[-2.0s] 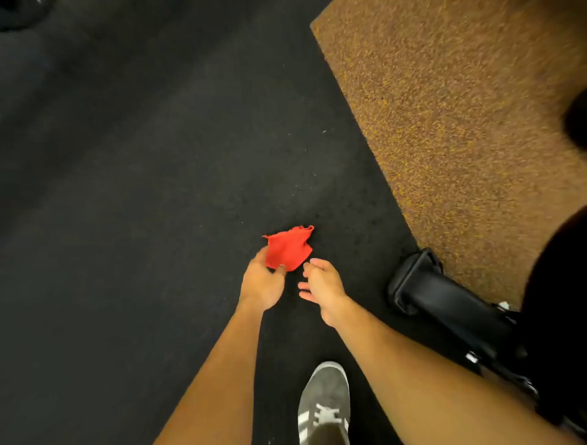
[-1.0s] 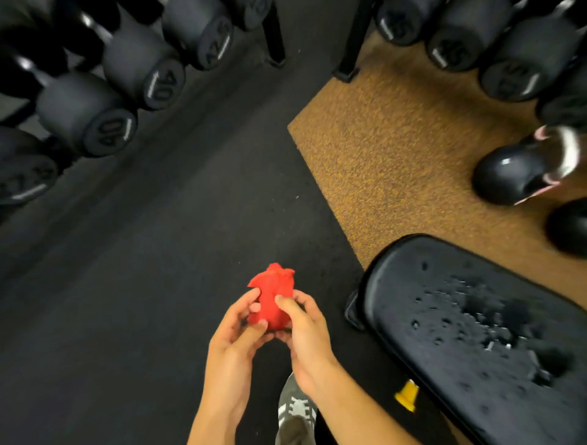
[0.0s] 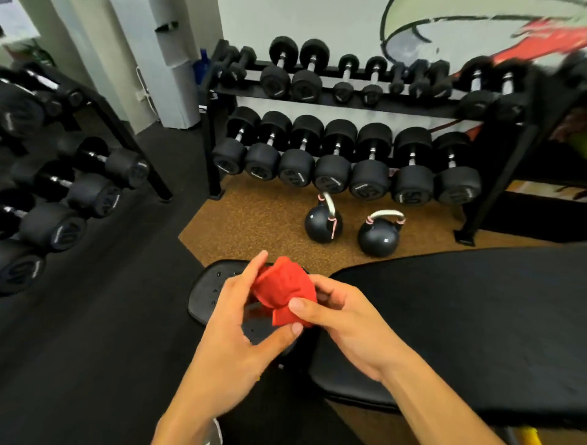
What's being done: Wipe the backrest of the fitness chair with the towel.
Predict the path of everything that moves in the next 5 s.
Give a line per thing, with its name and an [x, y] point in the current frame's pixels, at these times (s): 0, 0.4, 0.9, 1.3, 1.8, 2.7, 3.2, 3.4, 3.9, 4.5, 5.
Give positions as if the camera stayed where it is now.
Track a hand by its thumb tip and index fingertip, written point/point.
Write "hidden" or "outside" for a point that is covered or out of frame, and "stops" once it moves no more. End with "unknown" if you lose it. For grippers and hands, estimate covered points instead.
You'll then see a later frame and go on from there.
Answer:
red towel: [284, 288] [424, 382] outside outside hidden hidden hidden hidden hidden hidden outside
left hand: [301, 329]/[271, 252] [468, 437]/[424, 366] outside outside unknown
right hand: [295, 303]/[285, 284] [452, 400]/[438, 348] outside unknown

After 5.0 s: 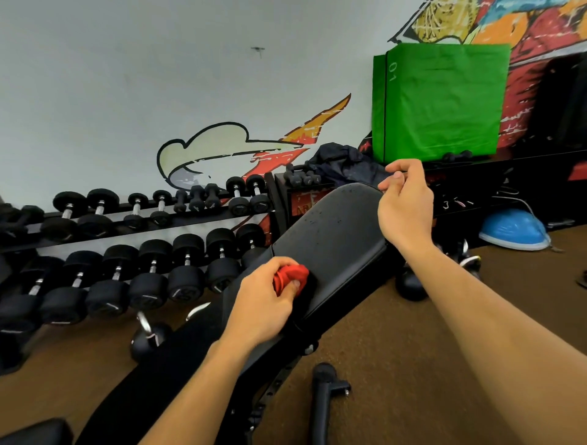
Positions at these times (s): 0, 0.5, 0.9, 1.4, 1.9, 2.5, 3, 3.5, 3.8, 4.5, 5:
red towel: [291, 276] [297, 270] [300, 273] [311, 264] [261, 240] [273, 239] [276, 237] [280, 238] [279, 257] [293, 248] [284, 226]
left hand: [299, 282]/[303, 269] [304, 276]/[309, 261] [305, 278]/[311, 262] [311, 272]/[321, 256] [266, 236]/[259, 226] [276, 246]/[283, 236] [277, 244]/[285, 235] [281, 246]/[290, 238] [280, 264]/[288, 255] [298, 256]/[305, 243] [285, 232]/[292, 226]
right hand: [403, 173]/[391, 169] [405, 176]/[393, 171] [406, 179]/[393, 173] [394, 183]/[384, 168] [376, 159]/[371, 167] [382, 159]/[377, 168] stops

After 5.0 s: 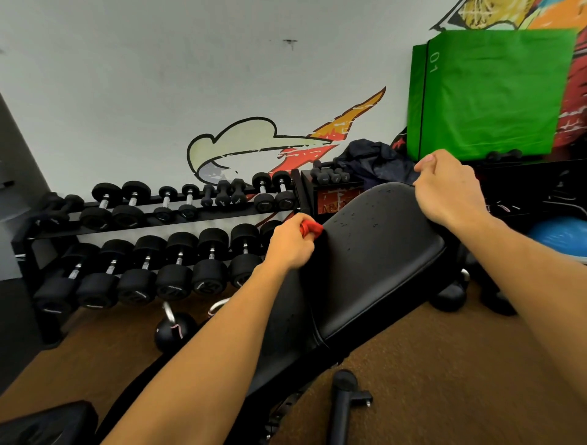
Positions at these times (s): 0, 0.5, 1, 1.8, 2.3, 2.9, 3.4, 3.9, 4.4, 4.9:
red towel: [311, 228] [323, 257] [295, 303] [290, 306] [297, 309] [304, 253] [345, 246] [340, 213] [348, 229] [364, 192]
left hand: [312, 234]/[321, 228] [322, 267]/[332, 250] [299, 283]/[277, 270] [247, 341]/[237, 288] [268, 303]/[307, 308] [302, 251]/[293, 235] [346, 243]/[343, 223] [333, 215]/[337, 223] [343, 229]/[343, 215] [356, 187]/[369, 188]
right hand: [433, 156]/[419, 167] [435, 152]/[423, 161] [306, 312]/[301, 260] [328, 275]/[297, 274] [315, 287]/[285, 279] [430, 170]/[417, 175] [453, 156]/[431, 168] [453, 160]/[432, 169] [457, 163]/[436, 171] [466, 159]/[439, 171]

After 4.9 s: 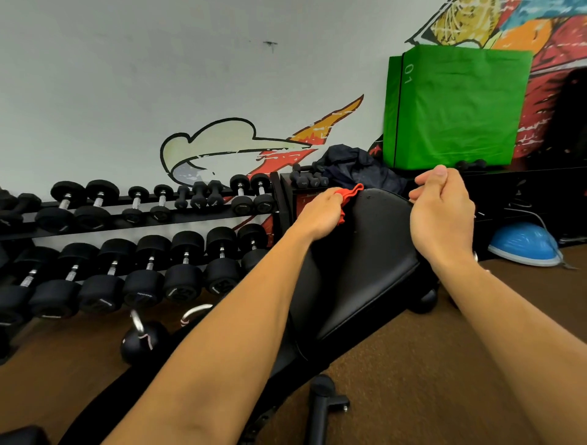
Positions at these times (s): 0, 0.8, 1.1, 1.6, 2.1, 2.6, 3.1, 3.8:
red towel: [344, 198] [359, 212] [389, 216] [334, 208] [379, 214] [311, 244] [359, 283] outside
left hand: [336, 193]/[349, 194] [406, 213]/[419, 199] [389, 218]/[399, 196] [331, 213]/[333, 201] [374, 219]/[378, 194] [308, 254]/[307, 231] [347, 302]/[357, 269] outside/[190, 428]
right hand: [444, 168]/[418, 179] [450, 165]/[441, 168] [444, 162]/[433, 168] [443, 165]/[429, 170] [442, 163]/[428, 171] [443, 164]/[430, 172] [418, 174]/[417, 179] [162, 428]/[172, 429]

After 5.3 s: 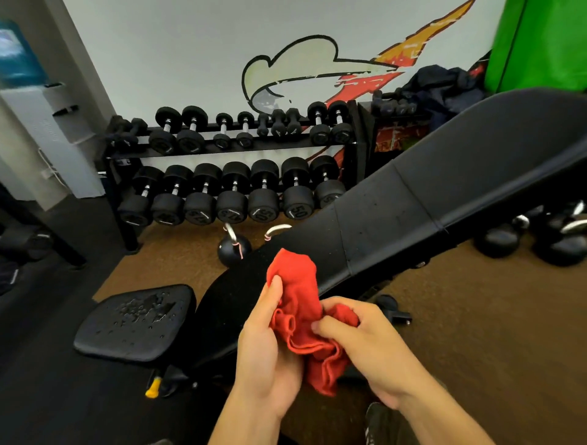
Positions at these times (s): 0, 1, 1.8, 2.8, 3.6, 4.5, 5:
red towel: [303, 317] [364, 326] [348, 294] [369, 270] [384, 244] [416, 223] [430, 229]
left hand: [283, 281]/[306, 273] [361, 327]/[369, 309] [354, 281]/[367, 271] [387, 261]/[385, 248] [392, 240]/[395, 229] [423, 239]/[415, 249] [438, 263]/[443, 241]
right hand: [309, 325]/[303, 322] [385, 299]/[378, 269] [364, 280]/[342, 288] [387, 261]/[372, 252] [460, 191]/[445, 186] [449, 157]/[437, 154] [447, 159]/[435, 156]

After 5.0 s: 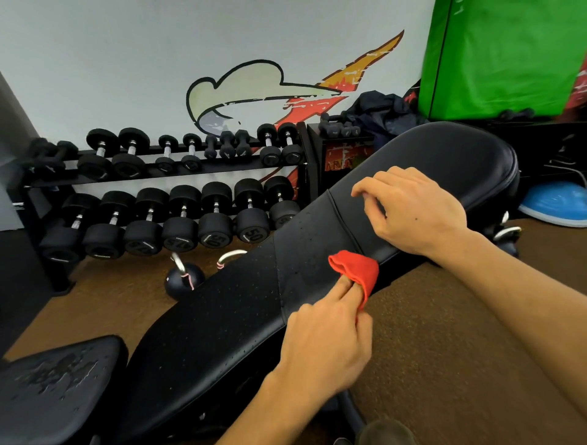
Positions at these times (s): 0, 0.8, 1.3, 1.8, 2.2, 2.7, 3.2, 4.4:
red towel: [356, 273] [302, 308] [287, 304] [288, 296] [288, 291] [278, 285] [272, 285] [293, 278]
left hand: [365, 313]/[370, 286] [307, 331]/[307, 330] [290, 319]/[287, 330] [287, 315]/[283, 324] [287, 294]/[288, 310] [278, 288]/[277, 305] [271, 287]/[269, 303] [289, 285]/[285, 300]
right hand: [370, 196]/[359, 193] [337, 218]/[337, 213] [336, 220]/[335, 212] [339, 225]/[335, 217] [335, 219]/[338, 216] [338, 213]/[350, 218] [336, 211]/[353, 219] [350, 215]/[349, 211]

